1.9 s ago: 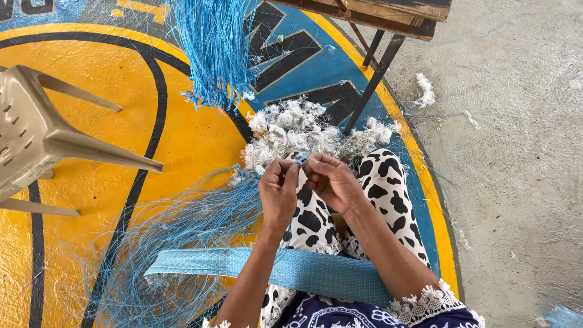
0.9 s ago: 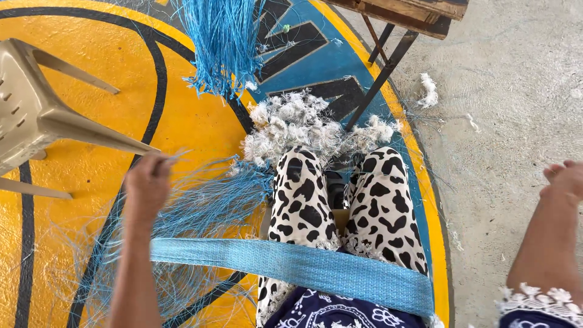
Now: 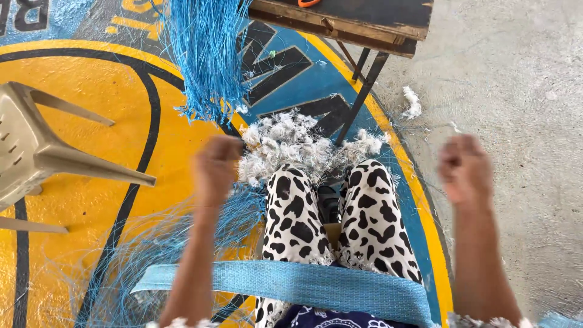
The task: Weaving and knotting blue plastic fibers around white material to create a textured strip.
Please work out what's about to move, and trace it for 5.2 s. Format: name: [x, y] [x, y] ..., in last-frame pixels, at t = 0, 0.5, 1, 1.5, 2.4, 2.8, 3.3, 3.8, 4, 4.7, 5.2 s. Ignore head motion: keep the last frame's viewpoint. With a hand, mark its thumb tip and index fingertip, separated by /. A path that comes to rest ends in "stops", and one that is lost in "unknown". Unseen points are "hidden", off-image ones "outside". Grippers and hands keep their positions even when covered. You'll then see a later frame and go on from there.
light blue woven strap: [291, 282] [291, 282] [291, 282] [291, 282] [291, 282] [291, 282] [286, 265] [310, 262] [357, 238] [375, 214] [412, 208]
thin blue plastic strand: [251, 146] [329, 167] [333, 166] [314, 159] [382, 149] [328, 207] hidden hidden hidden hidden hidden
left hand: [222, 145]/[232, 143] [331, 167]/[327, 171] [336, 171]/[333, 178] [287, 148]/[284, 145] [335, 160]/[343, 165] [309, 222]/[311, 221] [209, 267]/[220, 267] [158, 265]/[166, 257] [176, 254]/[197, 251] [305, 195]/[294, 176] [311, 204]/[315, 219]
right hand: [464, 134]/[454, 142] [335, 172]/[332, 158] [335, 171]/[340, 177] [352, 169]/[351, 174] [439, 143]/[440, 151] [364, 208]/[365, 198] [309, 269]/[308, 268] [353, 260]/[370, 258] [411, 238]/[424, 239] [406, 201]/[396, 198] [342, 210]/[339, 210]

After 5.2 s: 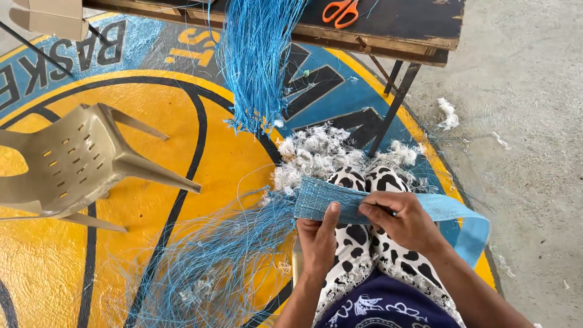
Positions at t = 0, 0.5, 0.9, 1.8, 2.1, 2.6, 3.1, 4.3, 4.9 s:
light blue woven strap: [428, 206] [427, 207] [325, 215] [315, 218] [329, 197] [325, 186] [338, 186] [330, 171] [341, 217]
left hand: [333, 206]/[337, 220] [329, 204]/[334, 214] [201, 202]/[191, 192] [175, 202]/[178, 197] [305, 223]/[306, 212] [304, 228]/[350, 217] [364, 292]/[360, 256] [351, 192]/[350, 205] [266, 190]/[266, 188]
right hand: [362, 211]/[360, 212] [358, 214]/[359, 206] [394, 222]/[376, 206] [381, 229]/[381, 225] [369, 211]/[370, 210] [372, 196]/[372, 196] [361, 196]/[363, 196] [357, 183]/[360, 178] [401, 224]/[388, 221]

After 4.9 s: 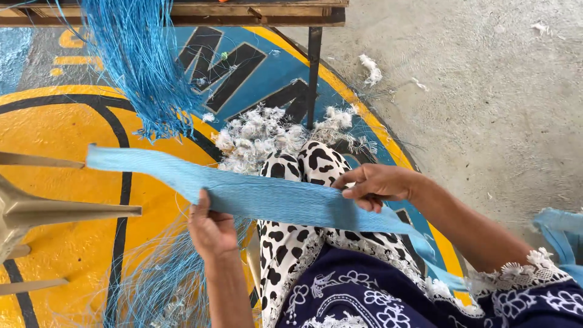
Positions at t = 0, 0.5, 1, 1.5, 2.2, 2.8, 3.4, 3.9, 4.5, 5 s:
light blue woven strap: [287, 201] [276, 214] [274, 208] [291, 205] [270, 221] [298, 227] [323, 209] [324, 214] [314, 210] [299, 203]
orange-handled scissors: outside outside outside outside outside outside outside outside outside [317, 92]
left hand: [202, 194]/[201, 191] [144, 227]/[152, 215] [297, 201]/[289, 197] [242, 205]/[220, 199] [176, 253]/[160, 246] [307, 230]/[299, 220] [312, 225]/[312, 219] [310, 233]/[309, 228] [303, 226]/[303, 221] [291, 216]/[293, 209]
right hand: [345, 193]/[335, 192] [336, 204]/[336, 206] [304, 196]/[305, 200] [334, 196]/[331, 199] [332, 193]/[340, 195] [311, 215]/[319, 221] [255, 26]/[252, 21] [220, 17]/[228, 6] [260, 14]/[275, 7] [358, 126]/[333, 118]

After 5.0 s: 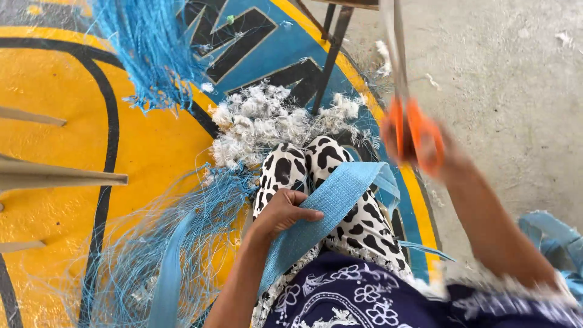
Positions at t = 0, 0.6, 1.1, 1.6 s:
light blue woven strap: [328, 205] [351, 199] [358, 207] [365, 208]
orange-handled scissors: [405, 105] [413, 243] [405, 247] [407, 255]
left hand: [320, 219]/[320, 211] [341, 217]/[340, 204] [347, 230]/[346, 218] [347, 236]/[346, 226]
right hand: [431, 143]/[388, 124] [433, 267]/[415, 271] [413, 273]/[411, 272] [402, 283]/[423, 283]

